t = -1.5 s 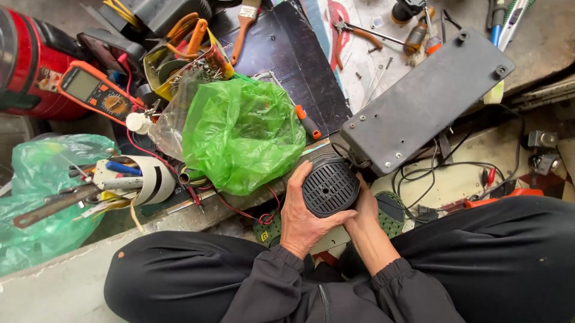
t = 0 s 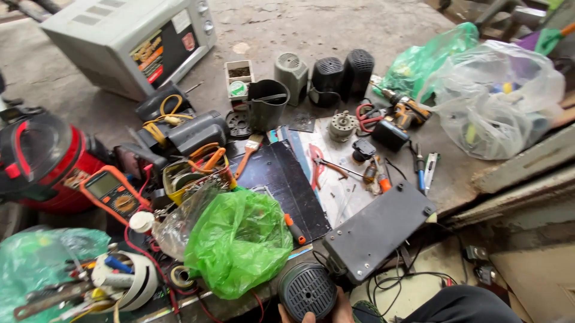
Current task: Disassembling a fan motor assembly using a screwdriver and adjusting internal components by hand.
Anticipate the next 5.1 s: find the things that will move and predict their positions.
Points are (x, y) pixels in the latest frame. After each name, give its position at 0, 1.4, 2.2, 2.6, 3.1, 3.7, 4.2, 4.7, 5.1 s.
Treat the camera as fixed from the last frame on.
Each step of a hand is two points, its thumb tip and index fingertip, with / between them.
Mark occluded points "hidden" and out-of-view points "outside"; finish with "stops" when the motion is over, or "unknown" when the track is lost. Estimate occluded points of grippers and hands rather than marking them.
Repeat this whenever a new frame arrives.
black fan motor assembly with base plate: (308, 290) (308, 241) (267, 193) (271, 197) (270, 197) (262, 201) (262, 197) (258, 197) (257, 197)
black headlamp with orange ring: (363, 150) (363, 150) (363, 150) (363, 150) (363, 150) (357, 149) (404, 137) (332, 191) (321, 202)
left hand: (307, 313)/(277, 297) (295, 256)/(270, 223) (248, 198)/(241, 176) (259, 203)/(245, 177) (262, 201)/(245, 175) (254, 210)/(239, 181) (251, 200)/(239, 180) (245, 198)/(233, 179) (245, 197)/(232, 178)
right hand: (313, 307)/(324, 285) (359, 289)/(366, 224) (281, 239)/(307, 201) (285, 248)/(313, 201) (417, 193)/(430, 143) (356, 154)/(364, 141) (415, 129)/(400, 119) (327, 205)/(341, 170) (314, 217)/(330, 177)

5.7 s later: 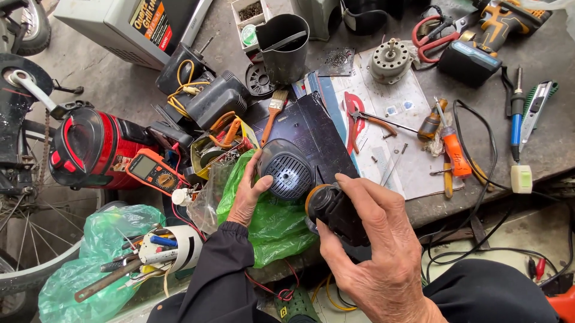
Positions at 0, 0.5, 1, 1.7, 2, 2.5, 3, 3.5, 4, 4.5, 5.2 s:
black headlamp with orange ring: (335, 211) (330, 214) (332, 212) (328, 223) (329, 231) (332, 225) (332, 227) (323, 240) (322, 249) stops
left hand: (268, 179)/(261, 151) (268, 183)/(258, 152) (278, 182)/(269, 152) (302, 200)/(267, 160) (303, 199)/(268, 161) (301, 198)/(265, 163) (261, 176)/(254, 163) (259, 180)/(255, 173) (255, 181)/(254, 170) (256, 182)/(254, 171) (260, 179)/(255, 168)
right hand: (324, 228)/(342, 179) (321, 232)/(338, 181) (322, 229)/(337, 184) (320, 240)/(334, 198) (319, 246)/(333, 206) (324, 240)/(339, 197) (324, 243)/(341, 201) (316, 253)/(328, 215) (312, 260)/(326, 224) stops

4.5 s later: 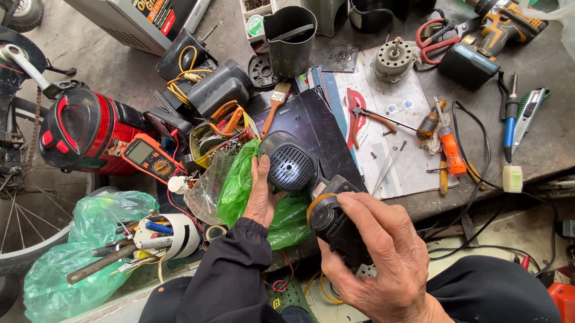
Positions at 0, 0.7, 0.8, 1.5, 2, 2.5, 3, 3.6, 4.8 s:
black headlamp with orange ring: (335, 225) (345, 224) (348, 223) (342, 224) (342, 220) (340, 224) (329, 236) (319, 210) (400, 88)
left hand: (263, 164)/(256, 157) (267, 162)/(258, 154) (266, 162)/(258, 154) (264, 159)/(256, 153) (264, 160)/(255, 152) (262, 161)/(256, 152) (264, 163)/(256, 154) (264, 163)/(257, 154) (274, 154)/(257, 151)
right hand: (326, 236)/(345, 198) (327, 235)/(345, 200) (327, 234)/(345, 200) (331, 230)/(352, 195) (333, 228)/(356, 191) (331, 228)/(356, 191) (327, 239)/(348, 196) (336, 219)/(357, 170) (400, 103)/(408, 74)

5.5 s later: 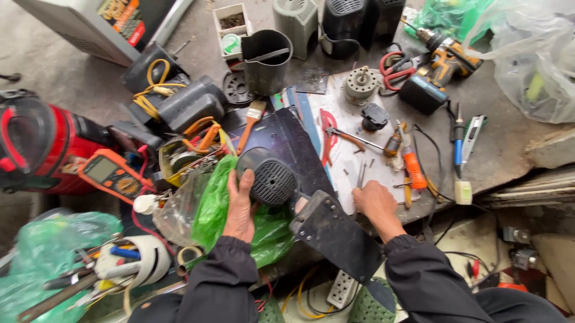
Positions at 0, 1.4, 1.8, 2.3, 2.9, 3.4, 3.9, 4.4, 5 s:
black fan motor assembly with base plate: (270, 179) (271, 178) (272, 178) (275, 176) (275, 177) (280, 172) (273, 178) (278, 176) (279, 177)
metal tweezers: (361, 176) (274, 191) (274, 191) (272, 197) (272, 195) (283, 188) (284, 186) (285, 183) (303, 184)
left hand: (249, 170)/(232, 171) (254, 171)/(234, 169) (256, 170)/(236, 170) (260, 169)/(240, 167) (258, 167)/(241, 167) (275, 177)/(244, 165) (273, 183)/(229, 160) (297, 194)/(270, 151) (295, 194)/(264, 152)
right hand: (358, 192)/(366, 198) (300, 189)/(303, 187) (293, 187)/(301, 189) (290, 192)/(283, 186) (294, 201)/(290, 198) (307, 194)/(303, 191) (308, 190)/(297, 185) (306, 182)/(297, 178) (327, 202)/(309, 186)

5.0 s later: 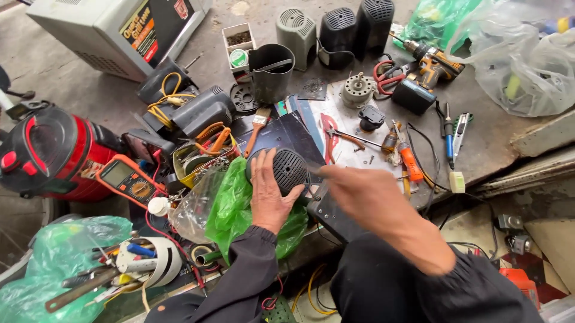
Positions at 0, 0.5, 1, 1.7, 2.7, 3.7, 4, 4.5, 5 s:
metal tweezers: (314, 169) (359, 168) stops
left hand: (302, 188)/(274, 150) (305, 187)/(273, 153) (309, 190)/(275, 156) (305, 184)/(283, 150) (301, 180)/(280, 148) (308, 182)/(286, 150) (299, 180)/(278, 149) stops
right hand: (335, 183)/(319, 171) (371, 186)/(378, 167) (375, 186)/(383, 169) (395, 215)/(396, 197) (388, 226)/(386, 218) (442, 270)/(450, 256) outside outside outside

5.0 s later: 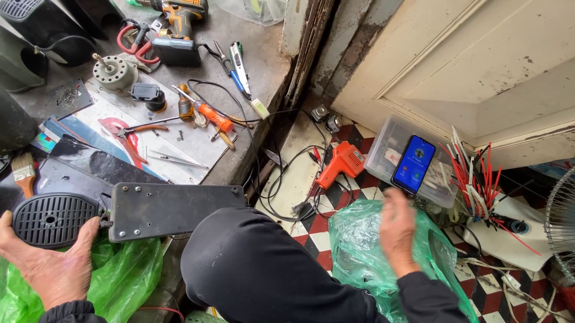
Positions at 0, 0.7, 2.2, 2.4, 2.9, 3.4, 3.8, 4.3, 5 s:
black fan motor assembly with base plate: (56, 220) (55, 218) (64, 225) (54, 229) stops
left hand: (92, 223)/(7, 216) (93, 222)/(6, 214) (108, 222)/(11, 220) (96, 225)/outside (98, 226)/outside (98, 228)/(0, 228) (97, 228)/outside (97, 226)/outside (95, 229)/outside
right hand: (387, 206)/(386, 191) (356, 205)/(355, 197) (191, 187)/(179, 178) (179, 161)/(171, 158) (197, 176)/(199, 162) (199, 170)/(204, 166) (204, 166)/(211, 163) (168, 170)/(165, 165) (171, 162)/(174, 159)

